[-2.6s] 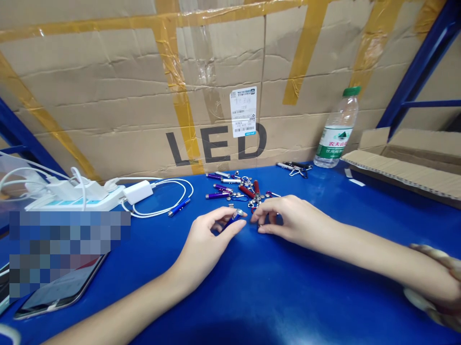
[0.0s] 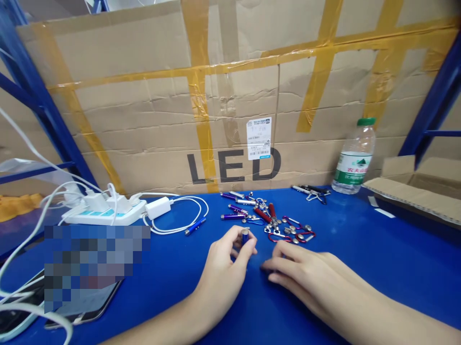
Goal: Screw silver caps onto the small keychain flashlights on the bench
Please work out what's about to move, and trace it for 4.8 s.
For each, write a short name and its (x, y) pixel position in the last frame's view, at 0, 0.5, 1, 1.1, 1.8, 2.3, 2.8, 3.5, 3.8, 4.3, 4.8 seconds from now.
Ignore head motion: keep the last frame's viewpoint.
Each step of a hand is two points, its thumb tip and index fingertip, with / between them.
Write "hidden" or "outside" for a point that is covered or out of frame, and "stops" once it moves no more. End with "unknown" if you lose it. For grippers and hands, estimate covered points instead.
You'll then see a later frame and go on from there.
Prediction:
blue keychain flashlight: (245, 240) (240, 241) (242, 244) (244, 246) (245, 250) (244, 238) (244, 245) (252, 249) (252, 249) (254, 255) (257, 262)
silver cap with keychain clip: hidden hidden hidden hidden (269, 262) (268, 241) (272, 234) (271, 242) (270, 243) (271, 253) (273, 262)
left hand: (255, 236)/(257, 245) (253, 238)/(256, 246) (255, 240)/(258, 247) (255, 241)/(258, 248) (258, 246)/(261, 254) (257, 239)/(260, 239) (260, 245)/(264, 235) (264, 250)/(272, 236) (263, 250)/(272, 240) (263, 253)/(270, 253) (265, 263)/(267, 272)
right hand: (274, 270)/(264, 271) (272, 265)/(264, 273) (274, 257)/(256, 264) (275, 259)/(257, 267) (269, 265)/(257, 266) (265, 247)/(257, 241) (272, 238)/(262, 228) (269, 244)/(265, 239) (268, 248)/(269, 247) (273, 253)/(271, 262) (270, 262)/(280, 275)

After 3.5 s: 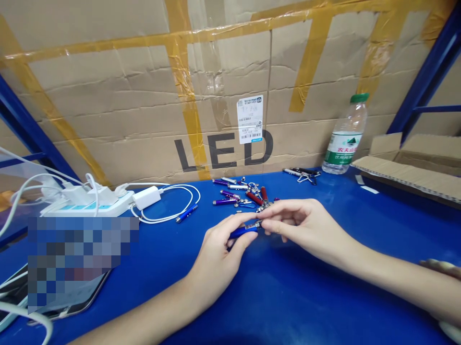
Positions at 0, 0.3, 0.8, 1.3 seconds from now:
blue keychain flashlight: (243, 231) (243, 230) (245, 237) (248, 243)
silver cap with keychain clip: (261, 222) (260, 224) (261, 233) (264, 242)
left hand: (255, 230)/(263, 216) (254, 231)/(263, 221) (254, 234)/(262, 234) (256, 243)/(258, 251)
right hand: (260, 225)/(256, 220) (258, 229)/(260, 228) (264, 233)/(262, 241) (261, 241)/(271, 253)

